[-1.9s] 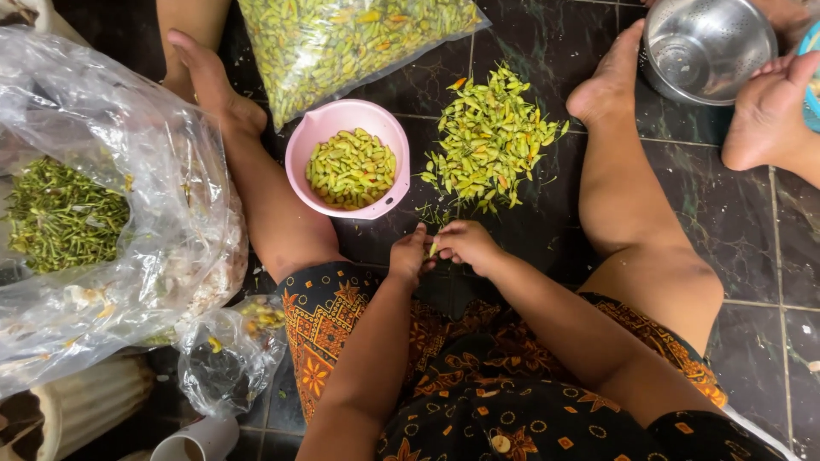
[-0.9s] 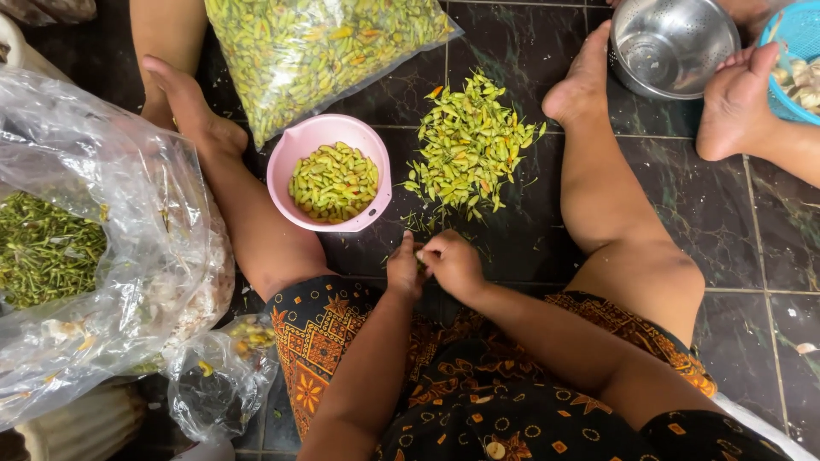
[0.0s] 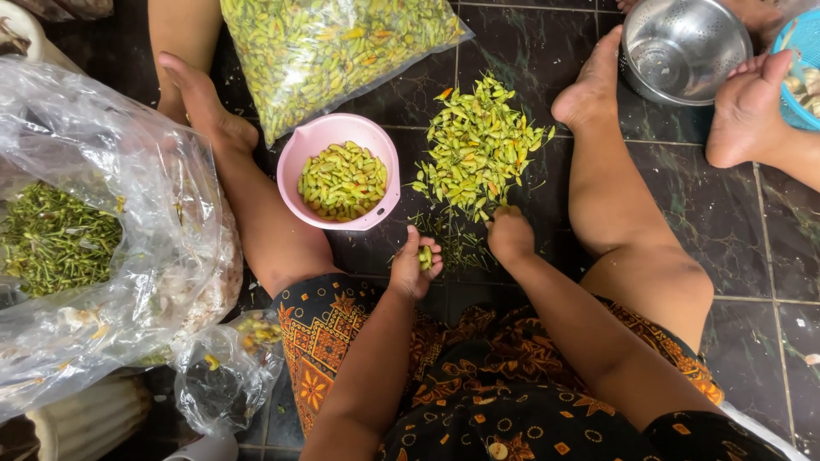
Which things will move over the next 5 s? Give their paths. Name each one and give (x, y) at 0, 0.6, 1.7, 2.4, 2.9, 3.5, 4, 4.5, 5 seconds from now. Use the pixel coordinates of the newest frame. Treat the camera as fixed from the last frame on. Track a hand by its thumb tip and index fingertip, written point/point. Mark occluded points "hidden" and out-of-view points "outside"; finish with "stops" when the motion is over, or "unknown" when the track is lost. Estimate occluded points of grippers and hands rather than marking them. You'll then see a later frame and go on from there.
left hand: (410, 224)/(430, 242) (424, 228)/(428, 251) (436, 234)/(436, 245) (351, 156)/(305, 134) (419, 192)/(411, 195) (456, 252)/(443, 237) (424, 238)/(440, 248) (429, 237)/(433, 247) (401, 236)/(424, 252)
right hand: (487, 223)/(499, 221) (434, 263)/(435, 264) (442, 265)/(453, 265) (494, 206)/(496, 200) (471, 215)/(475, 210) (465, 261)/(467, 258) (470, 248)/(462, 242) (473, 233)/(476, 234) (449, 257)/(447, 257)

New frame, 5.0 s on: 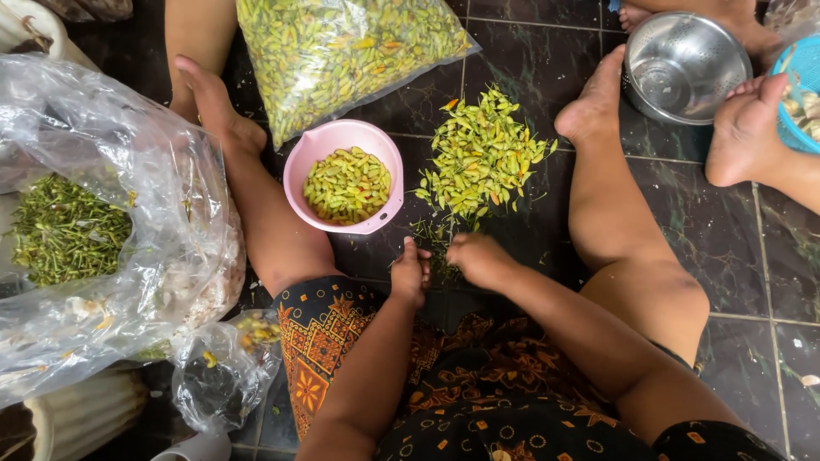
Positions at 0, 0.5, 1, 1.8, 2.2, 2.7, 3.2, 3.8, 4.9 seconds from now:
left hand: (404, 239)/(426, 256) (419, 241)/(433, 252) (417, 243)/(433, 257) (416, 237)/(431, 250) (439, 246)/(430, 257) (325, 162)/(359, 171) (322, 156)/(318, 165) (313, 180)/(318, 184) (363, 276)/(337, 256)
right hand: (451, 261)/(449, 261) (471, 236)/(475, 228) (431, 270)/(431, 267) (460, 247)/(464, 243) (439, 274)/(443, 270) (471, 214)/(470, 209) (471, 213)/(473, 211) (458, 241)/(463, 237) (481, 311)/(479, 301)

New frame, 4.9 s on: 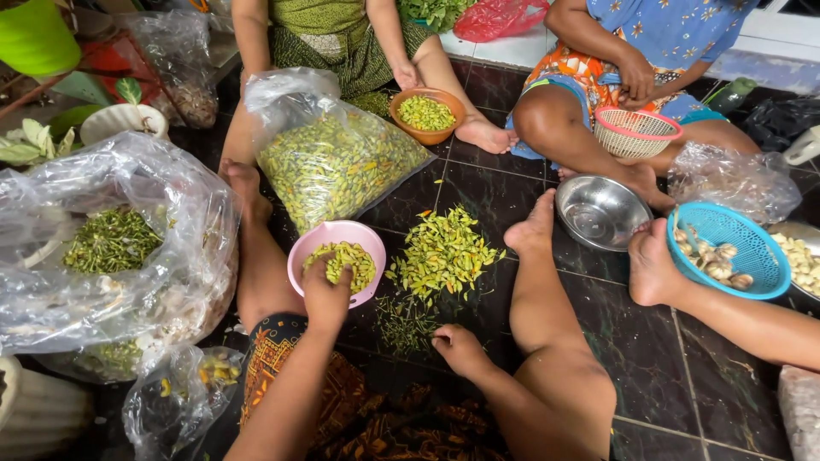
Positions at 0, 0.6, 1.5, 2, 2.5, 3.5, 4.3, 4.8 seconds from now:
left hand: (347, 271)/(333, 256) (439, 450)/(441, 436) (428, 413)/(432, 403) (227, 108)/(228, 107) (232, 130)/(225, 136) (363, 322)/(373, 328) (377, 319)/(378, 317) (179, 367)/(164, 356)
right hand: (436, 343)/(436, 337) (466, 377)/(468, 371) (462, 371)/(454, 360) (440, 242)/(444, 235) (444, 189)/(446, 179) (421, 237)/(423, 240) (389, 314)/(384, 317) (457, 253)/(457, 249)

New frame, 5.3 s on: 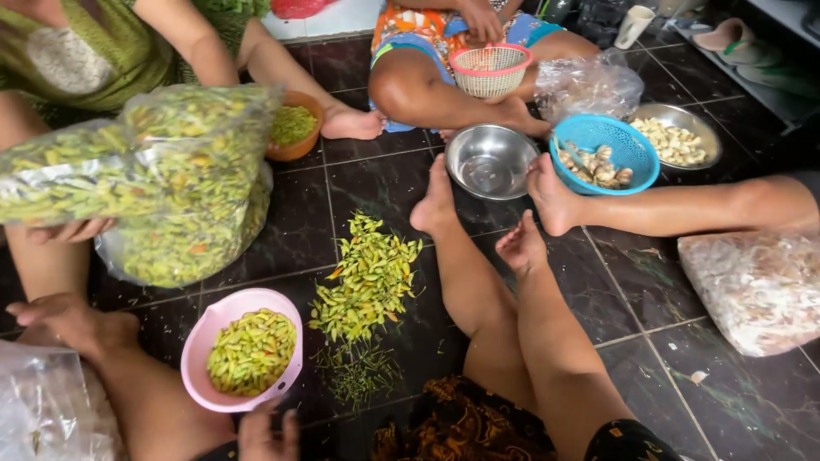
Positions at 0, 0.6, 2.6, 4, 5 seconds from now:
left hand: (303, 415)/(291, 399) (330, 414)/(322, 394) (374, 454)/(355, 460) (316, 374)/(340, 376) (315, 365)/(333, 373)
right hand: (529, 208)/(521, 222) (519, 207)/(512, 225) (373, 291)/(371, 281) (353, 329)/(347, 323) (337, 396)/(338, 395)

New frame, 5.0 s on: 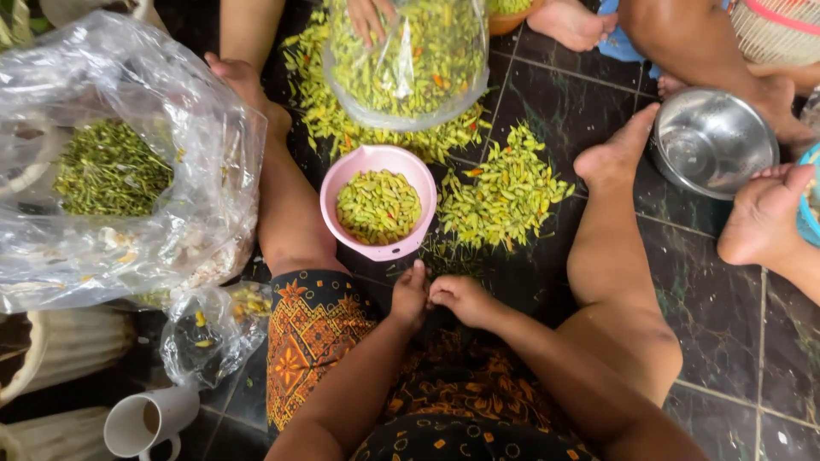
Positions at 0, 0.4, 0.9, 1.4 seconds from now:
left hand: (417, 261)/(428, 276) (411, 255)/(422, 269) (432, 263)/(431, 265) (422, 258)/(415, 257)
right hand: (430, 299)/(429, 298) (483, 227)/(492, 214) (431, 289)/(435, 272) (454, 262)/(465, 256)

